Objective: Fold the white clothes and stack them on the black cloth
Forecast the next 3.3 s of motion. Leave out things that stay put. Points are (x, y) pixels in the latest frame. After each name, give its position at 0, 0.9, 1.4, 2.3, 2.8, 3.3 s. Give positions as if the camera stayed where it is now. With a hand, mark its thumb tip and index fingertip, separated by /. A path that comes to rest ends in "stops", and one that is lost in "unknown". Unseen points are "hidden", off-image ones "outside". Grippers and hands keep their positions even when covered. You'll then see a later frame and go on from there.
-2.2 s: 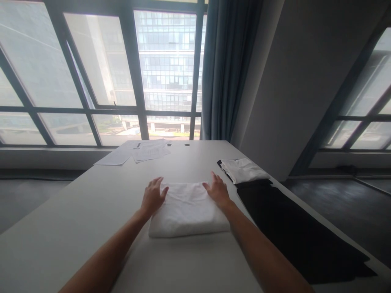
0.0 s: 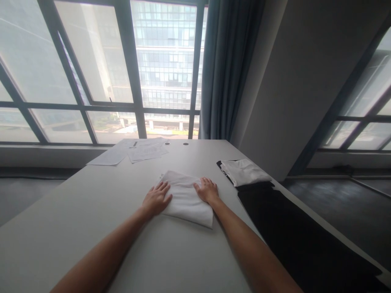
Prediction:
folded white garment: (186, 199) (183, 205) (189, 204) (279, 213) (298, 222) (297, 224)
left hand: (171, 195)/(171, 186) (192, 244)/(193, 224) (182, 234)/(186, 222) (180, 235)/(182, 221) stops
right hand: (195, 183)/(201, 179) (197, 195)/(208, 190) (200, 195)/(203, 195) (299, 202)/(303, 200) (320, 206)/(319, 209) (300, 209)/(308, 204)

